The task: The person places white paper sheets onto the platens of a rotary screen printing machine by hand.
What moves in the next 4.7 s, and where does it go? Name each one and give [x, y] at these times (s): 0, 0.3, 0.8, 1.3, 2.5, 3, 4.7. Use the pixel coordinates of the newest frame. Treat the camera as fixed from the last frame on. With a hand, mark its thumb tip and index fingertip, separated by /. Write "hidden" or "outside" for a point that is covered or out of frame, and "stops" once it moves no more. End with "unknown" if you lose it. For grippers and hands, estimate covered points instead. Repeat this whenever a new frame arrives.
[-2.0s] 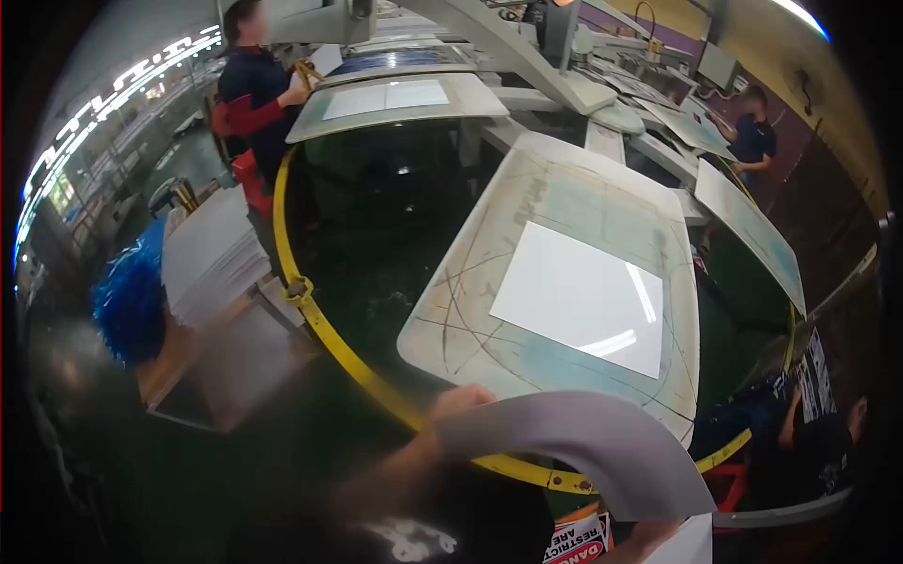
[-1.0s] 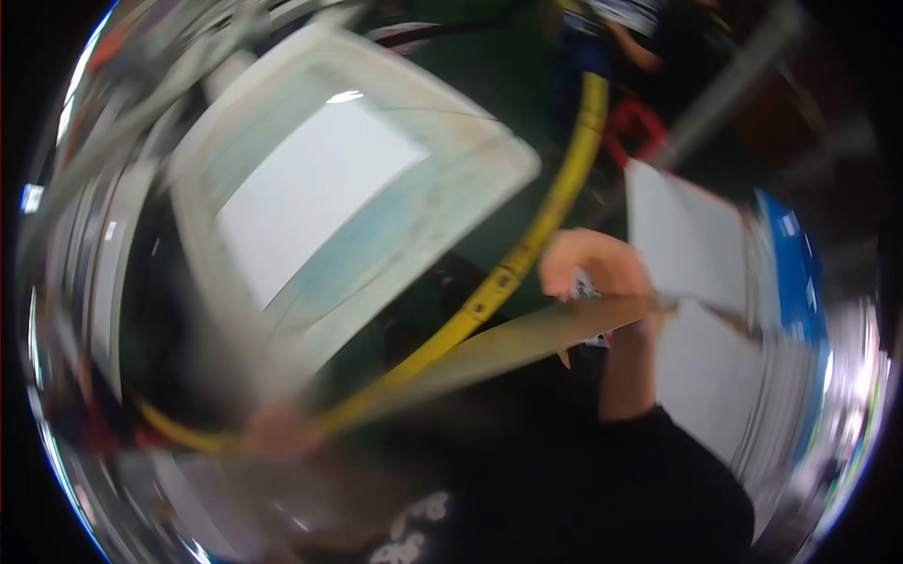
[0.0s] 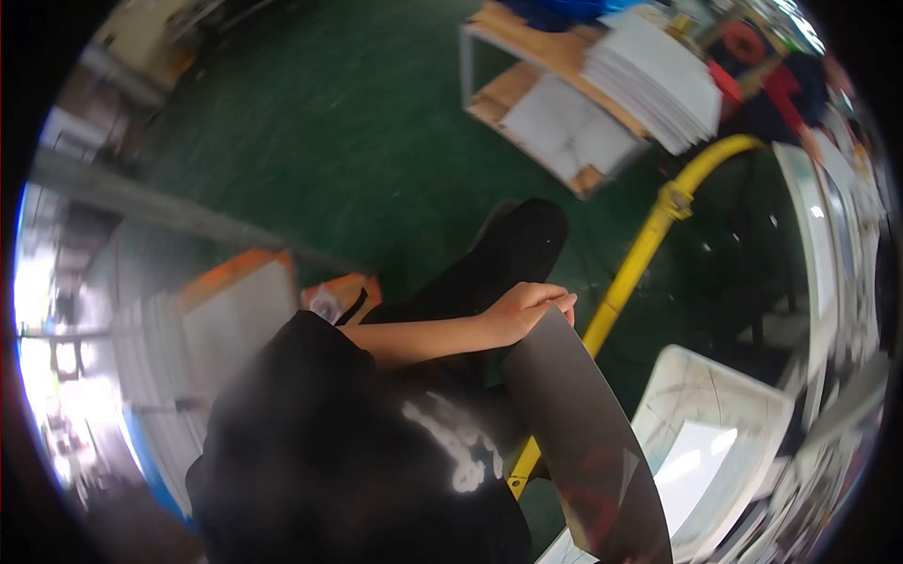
white glossy paper sheet: [593, 437] [537, 288] [542, 243] [441, 205] outside outside [672, 495]
clear plastic cup with straw in a bag: [326, 305] [326, 305] [326, 305] [323, 313] [400, 260] [542, 233] hidden
left hand: [567, 295]/[562, 321] [433, 221]/[436, 236] [360, 304]/[365, 309] [321, 327]/[331, 334] [397, 267]/[394, 252] [508, 243]/[527, 191] unknown
right hand: [626, 434]/[635, 402] [535, 280]/[541, 265] [425, 215]/[438, 217] [420, 221]/[435, 225] outside outside [659, 551]/[658, 550]

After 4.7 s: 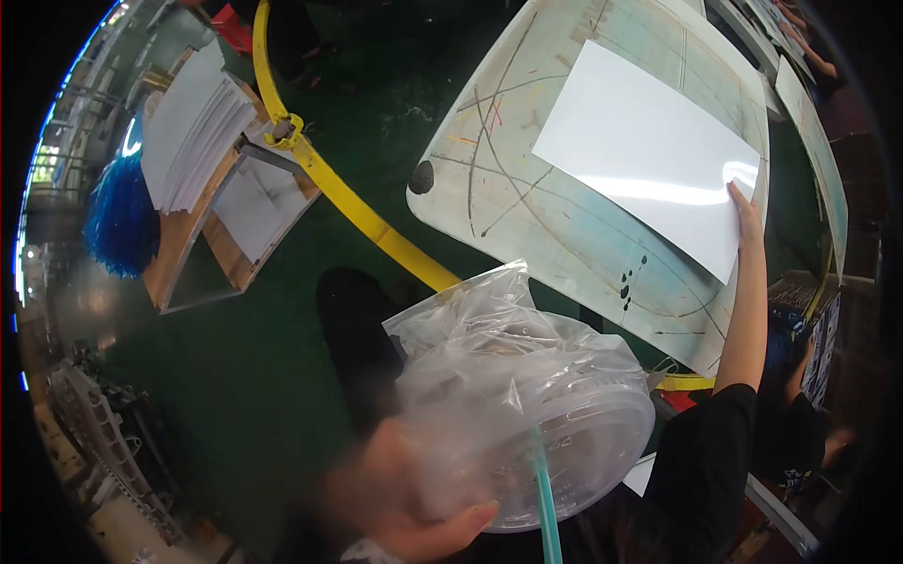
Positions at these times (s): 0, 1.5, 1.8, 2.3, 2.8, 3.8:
white glossy paper sheet: [649, 155] [649, 155] [645, 151] [626, 130] [631, 142] [668, 368]
clear plastic cup with straw in a bag: hidden [245, 277] [249, 273] [255, 285] [224, 321] outside
right hand: [731, 183]/[730, 177] [722, 189]/[732, 187] [718, 189]/[743, 186] [638, 129]/[650, 90] [590, 123]/[604, 88] [613, 429]/[647, 425]

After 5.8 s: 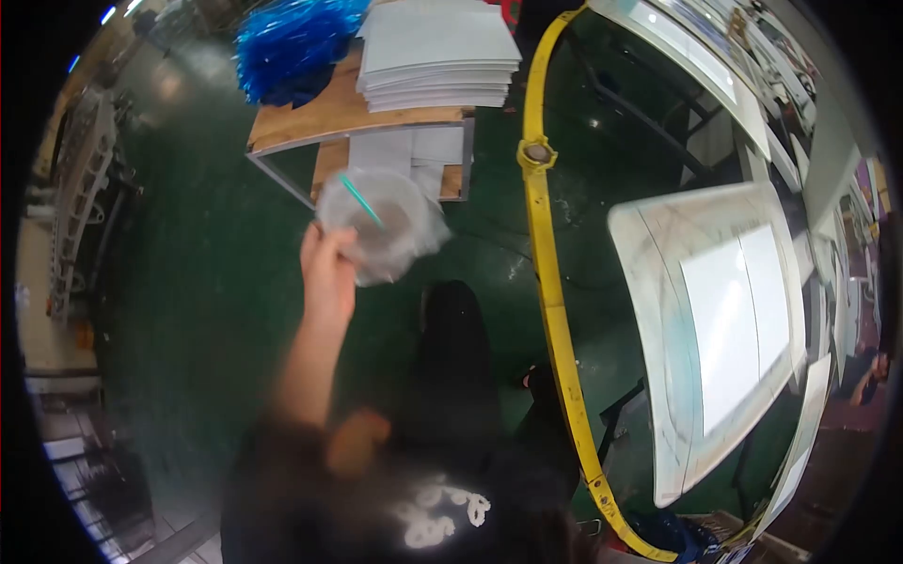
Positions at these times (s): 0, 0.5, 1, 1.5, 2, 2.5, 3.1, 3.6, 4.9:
clear plastic cup with straw in a bag: hidden hidden [306, 74] [325, 93] [325, 93] [325, 93] [325, 93] [325, 93] hidden
white glossy paper sheet: hidden hidden [755, 385] outside [733, 460] [727, 462] [722, 501] outside [606, 532]

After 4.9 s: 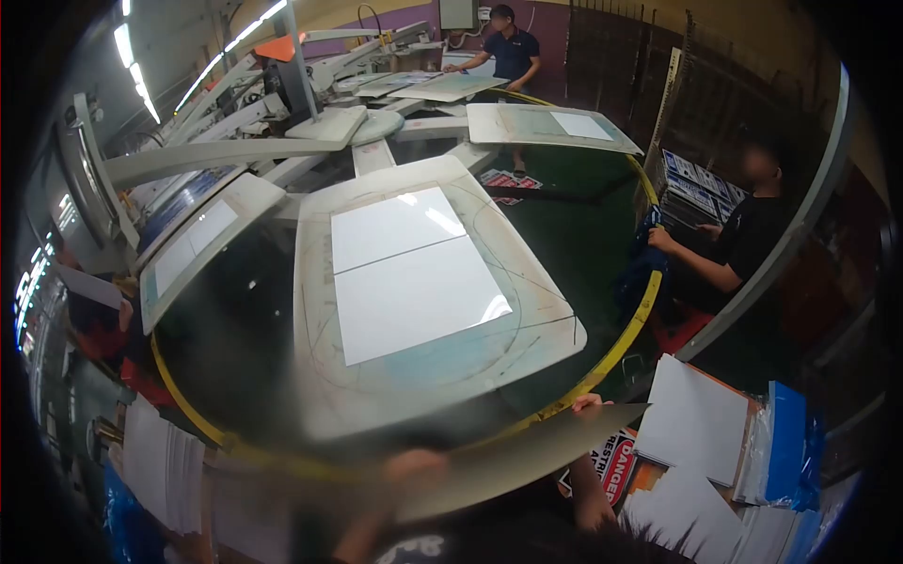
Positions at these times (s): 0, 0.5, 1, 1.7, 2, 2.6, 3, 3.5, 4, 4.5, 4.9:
white glossy paper sheet: [522, 458] [492, 465] [489, 469] [495, 468] [497, 473] [495, 473] [486, 468] [505, 470] [506, 457] [513, 478] [514, 477]
left hand: [438, 478]/[444, 464] [418, 482]/[420, 476] [417, 486]/[420, 476] [424, 484]/[425, 478] [418, 484]/[422, 479] [418, 487]/[422, 474] [423, 483]/[423, 474] [420, 483]/[424, 472] [427, 470]/[427, 466] [430, 467]/[429, 462] [425, 473]/[426, 464]
right hand: [604, 402]/[578, 402] [558, 410]/[539, 414] [559, 410]/[541, 416] [562, 413]/[544, 418] [559, 411]/[542, 417] [593, 397]/[574, 395] [619, 533]/[564, 500] outside [630, 391]/[626, 382] [596, 433]/[616, 407] [607, 441]/[631, 423]

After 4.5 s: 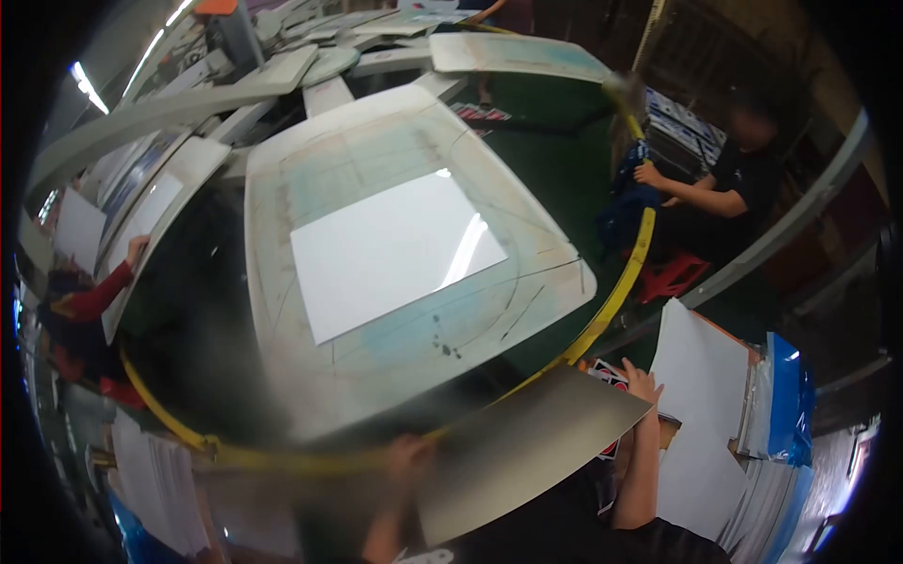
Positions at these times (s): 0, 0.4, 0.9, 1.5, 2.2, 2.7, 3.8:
white glossy paper sheet: [525, 451] [525, 450] [528, 447] [522, 429] [559, 394] [569, 399] [570, 403]
left hand: [430, 448]/[428, 443] [425, 454]/[424, 445] [427, 454]/[427, 443] [428, 445]/[436, 437] [488, 432]/[488, 418] stops
right hand: [609, 392]/[627, 362] [621, 401]/[644, 379] [578, 386]/[584, 363] [577, 364]/[582, 351] [595, 328]/[598, 323] [587, 339]/[589, 337] [580, 341]/[577, 347]

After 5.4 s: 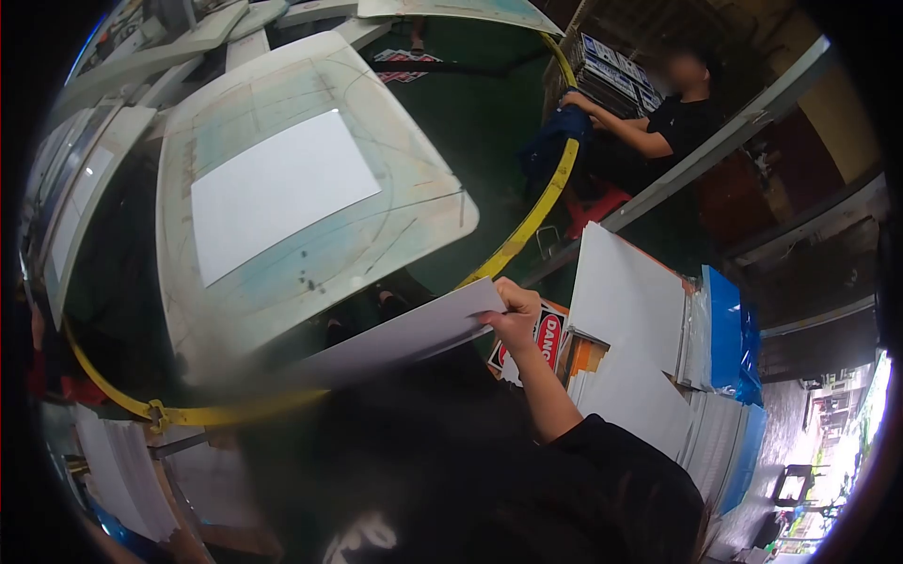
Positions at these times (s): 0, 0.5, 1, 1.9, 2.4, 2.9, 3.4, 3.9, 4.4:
white glossy paper sheet: hidden hidden [473, 365] [287, 166] [272, 176] [269, 187] [268, 193] [260, 189] [297, 181]

